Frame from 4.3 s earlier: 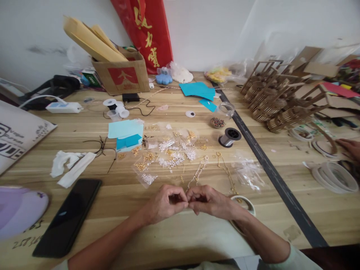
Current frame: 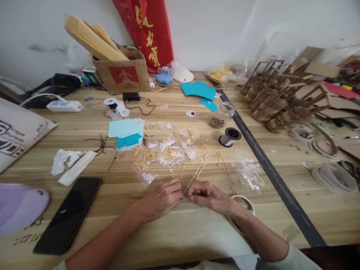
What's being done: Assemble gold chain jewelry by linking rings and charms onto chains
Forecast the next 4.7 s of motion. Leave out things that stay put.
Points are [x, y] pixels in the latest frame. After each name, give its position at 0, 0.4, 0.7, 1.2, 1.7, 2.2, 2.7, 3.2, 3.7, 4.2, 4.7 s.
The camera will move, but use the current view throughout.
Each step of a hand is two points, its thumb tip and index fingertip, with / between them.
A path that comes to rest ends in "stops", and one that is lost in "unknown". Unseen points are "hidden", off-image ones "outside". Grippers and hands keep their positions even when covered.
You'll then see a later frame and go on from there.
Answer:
left hand: [183, 198]/[179, 202] [185, 197]/[180, 201] [184, 193]/[182, 198] [183, 188]/[182, 192] [183, 189]/[182, 192] [183, 188]/[182, 191] [183, 188]/[182, 192] [184, 192]/[183, 194] [185, 195]/[185, 199] [185, 195]/[186, 199] [186, 199]/[187, 196]

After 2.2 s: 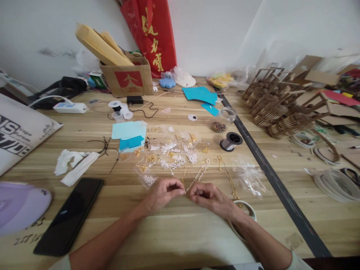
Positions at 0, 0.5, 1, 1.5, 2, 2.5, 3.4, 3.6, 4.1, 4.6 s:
left hand: [184, 191]/[183, 195] [185, 192]/[183, 195] [185, 195]/[185, 198] [187, 199]/[186, 202] [187, 199]/[187, 202] [187, 203]/[188, 200] [188, 203]/[187, 200] [188, 204]/[187, 201] [188, 203]/[187, 201] [189, 199]/[187, 201]

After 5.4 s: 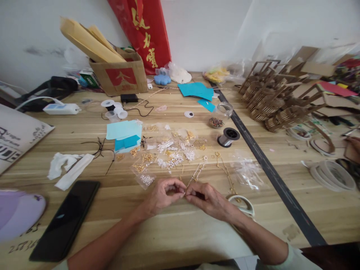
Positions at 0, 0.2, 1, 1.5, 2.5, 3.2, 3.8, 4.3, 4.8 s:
right hand: [187, 198]/[188, 201] [187, 197]/[188, 202] [187, 195]/[190, 200] [187, 195]/[189, 200] [187, 193]/[189, 199] [188, 191]/[189, 197] [188, 190]/[189, 196] [189, 189]/[191, 195] [189, 188]/[190, 193]

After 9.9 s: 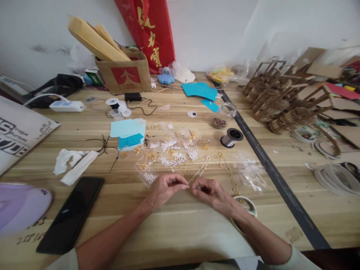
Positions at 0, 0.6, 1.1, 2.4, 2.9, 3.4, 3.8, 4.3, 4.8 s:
right hand: [191, 191]/[194, 197] [191, 191]/[194, 197] [191, 191]/[194, 197] [190, 193]/[193, 198] [192, 188]/[192, 192] [193, 186]/[191, 188] [191, 189]/[191, 193] [188, 190]/[188, 193] [187, 194]/[189, 198]

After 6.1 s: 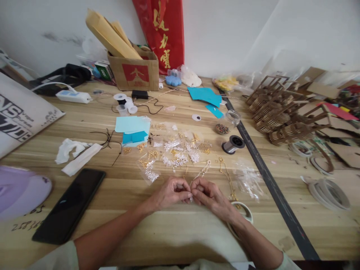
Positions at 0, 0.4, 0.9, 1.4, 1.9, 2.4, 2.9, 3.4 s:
left hand: [194, 196]/[191, 198] [193, 201]/[193, 203] [192, 191]/[189, 195] [193, 189]/[189, 192] [195, 190]/[189, 193] [195, 190]/[189, 193] [197, 188]/[192, 192] [195, 185]/[191, 186]
right hand: [192, 190]/[194, 196] [192, 189]/[192, 193] [200, 179]/[196, 185] [212, 176]/[210, 169] [198, 192]/[189, 186] [207, 187]/[202, 177] [196, 188]/[193, 175] [195, 186]/[192, 191]

